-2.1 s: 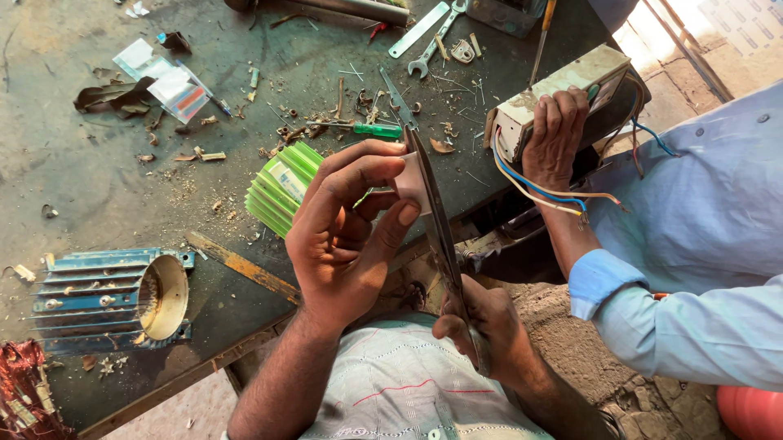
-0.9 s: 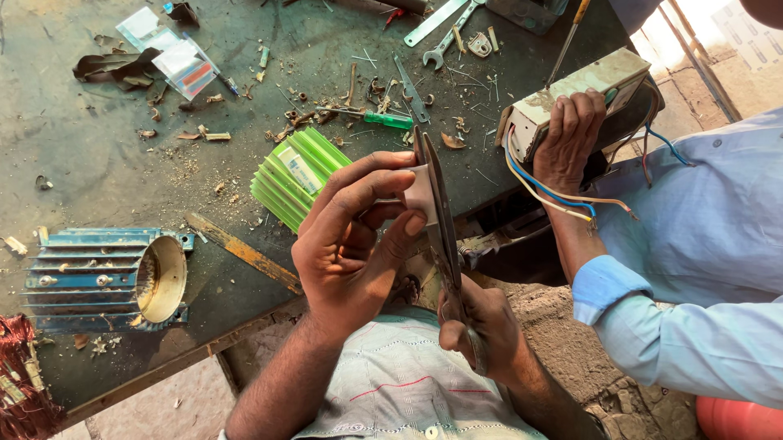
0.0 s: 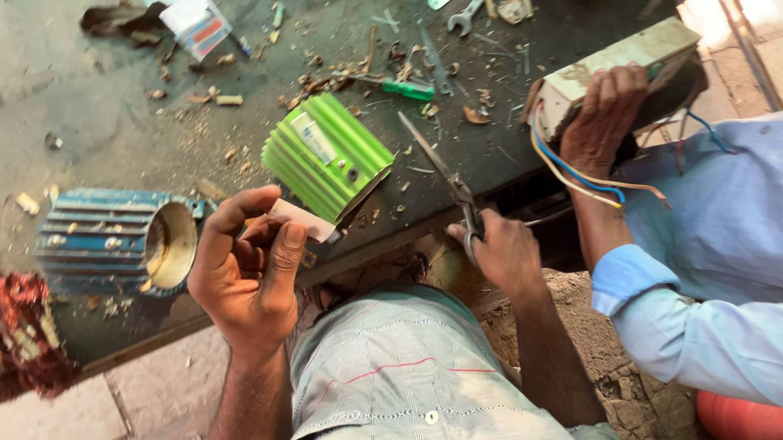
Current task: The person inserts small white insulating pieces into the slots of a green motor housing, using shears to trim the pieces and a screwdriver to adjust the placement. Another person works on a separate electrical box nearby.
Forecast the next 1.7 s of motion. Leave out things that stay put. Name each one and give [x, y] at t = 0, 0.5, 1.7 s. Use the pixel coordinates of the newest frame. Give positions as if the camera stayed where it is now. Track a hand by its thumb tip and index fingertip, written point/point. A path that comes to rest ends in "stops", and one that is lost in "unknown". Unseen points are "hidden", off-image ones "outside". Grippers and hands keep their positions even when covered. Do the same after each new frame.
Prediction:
large metal shears: [458, 189] [444, 175] [448, 176]
small white insulating piece: [302, 220] [281, 200] [277, 124]
left hand: [295, 224]/[267, 194] [259, 189]/[260, 177] [253, 116]/[254, 115]
right hand: [451, 228]/[480, 236] [439, 215]/[473, 220] [442, 218]/[471, 216]

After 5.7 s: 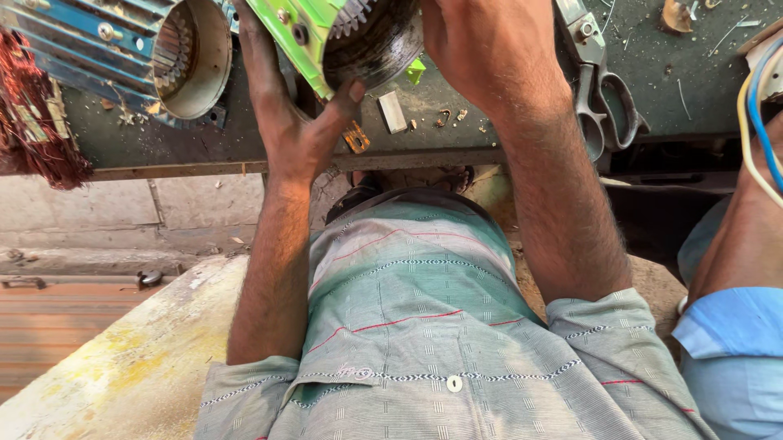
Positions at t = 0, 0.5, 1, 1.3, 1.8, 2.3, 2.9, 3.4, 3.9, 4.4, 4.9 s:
green finned motor housing: [330, 31] [345, 40] [419, 17] outside [384, 5] [375, 7] outside outside outside outside outside
left hand: [359, 89]/[241, 8] [380, 96]/[251, 9] [434, 85]/outside [409, 102]/outside [401, 114]/[282, 15] [390, 110]/[274, 21] [402, 110]/[311, 27] [416, 14]/outside outside outside outside

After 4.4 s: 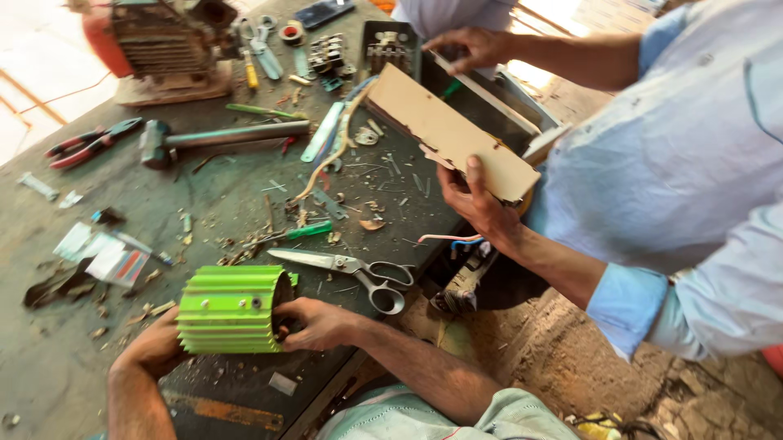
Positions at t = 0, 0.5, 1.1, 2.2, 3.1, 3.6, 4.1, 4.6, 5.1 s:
large metal shears: [346, 264] [346, 264] [346, 264] [346, 264] [373, 301] [369, 296] [370, 297] [359, 299] [355, 299]
small white insulating piece: hidden hidden [306, 310] [307, 340] [243, 263] [244, 284] [245, 306] stops
small white insulating piece: hidden hidden hidden hidden hidden [245, 274] [253, 266] [237, 280] [224, 268]
left hand: [204, 313]/[214, 304] [209, 311]/[220, 310] [295, 334]/[295, 322] [306, 339]/[308, 334] [244, 263]/[242, 262] [234, 275]/[240, 270] [237, 264]/[238, 260] [237, 276]/[229, 282] [219, 266]/[219, 266]
right hand: [284, 348]/[267, 328] [285, 348]/[264, 327] [318, 316]/[306, 317] [371, 304]/[368, 304] [390, 331]/[395, 333] [388, 329]/[396, 332] [385, 332]/[391, 332] [372, 335]/[373, 332] [364, 338]/[372, 338]

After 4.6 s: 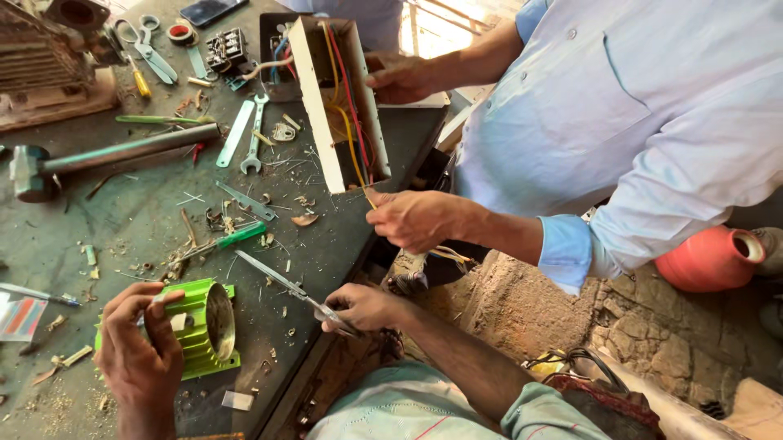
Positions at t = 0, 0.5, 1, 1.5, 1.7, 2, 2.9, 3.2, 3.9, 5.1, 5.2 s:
large metal shears: [303, 297] [300, 297] [327, 321] [360, 310] [341, 319] [320, 342] [322, 330] [323, 332] [321, 327] [338, 339] [337, 341]
small white insulating piece: [157, 301] [139, 292] [99, 308] [139, 279] [126, 275] [135, 275] [152, 275] [142, 287] [145, 284] [213, 303] [218, 303]
left hand: [156, 296]/[147, 305] [132, 290]/[133, 290] [80, 313]/[77, 314] [144, 284]/[109, 279] [137, 299]/[99, 286] [154, 302]/[104, 287] [178, 300]/[125, 289] [170, 316]/[115, 306] [180, 313]/[124, 303] [227, 330]/[186, 316] [230, 329]/[187, 308]
right hand: [323, 328]/[324, 326] [315, 333]/[324, 332] [340, 360]/[341, 343] [363, 374]/[352, 356] [373, 370]/[361, 357] [369, 407]/[349, 370] [362, 412]/[368, 367] [362, 416]/[367, 369] [356, 409]/[372, 369] [342, 396]/[339, 355] [366, 416]/[359, 367]

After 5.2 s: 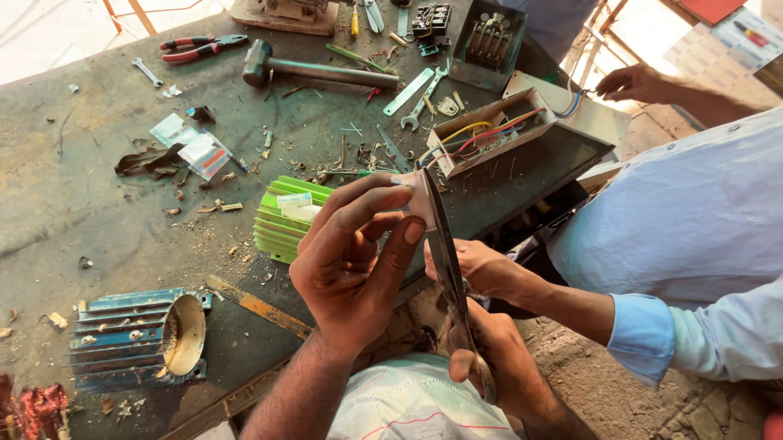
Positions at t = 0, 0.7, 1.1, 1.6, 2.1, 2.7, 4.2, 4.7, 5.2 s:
large metal shears: [453, 291] [451, 291] [457, 285] [462, 289] [453, 289] [432, 289] [389, 211] stops
small white insulating piece: [415, 199] [419, 209] [425, 213] [426, 214] [418, 215] [247, 231] [297, 202] [291, 213] [286, 223]
left hand: [410, 225]/[395, 191] [417, 235]/[403, 200] [421, 239]/[410, 204] [424, 239]/[412, 204] [414, 234]/[402, 200] [263, 232]/[255, 209] [311, 212]/[296, 189] [302, 210]/[303, 186] [277, 213]/[299, 185]
right hand: [452, 364]/[446, 328] [470, 370]/[448, 339] [446, 353]/[450, 329] [456, 361]/[458, 335] [447, 348]/[450, 342] [430, 346]/[454, 340] [395, 251]/[416, 239] [322, 217]/[321, 193] [321, 211]/[325, 208]

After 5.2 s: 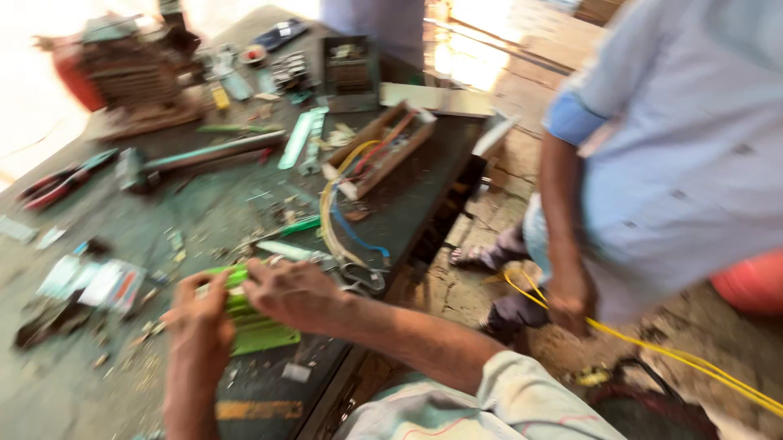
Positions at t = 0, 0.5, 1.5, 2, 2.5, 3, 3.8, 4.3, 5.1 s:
small white insulating piece: [229, 317] [228, 329] [295, 385] [342, 352] [384, 322] [364, 384] hidden hidden hidden
left hand: [216, 312]/[226, 275] [194, 312]/[199, 300] [270, 379]/[280, 371] [310, 373]/[311, 361] [324, 377]/[330, 368] [357, 387]/[359, 377] [320, 368]/[334, 370] [398, 376]/[402, 378] [348, 397]/[345, 398]
right hand: [258, 289]/[261, 285] [266, 322]/[265, 314] [306, 377]/[305, 364] [359, 350]/[355, 336] [389, 321]/[385, 315] [375, 381]/[373, 363] [661, 360]/[570, 306] [500, 298]/[459, 302] [394, 366]/[395, 359]

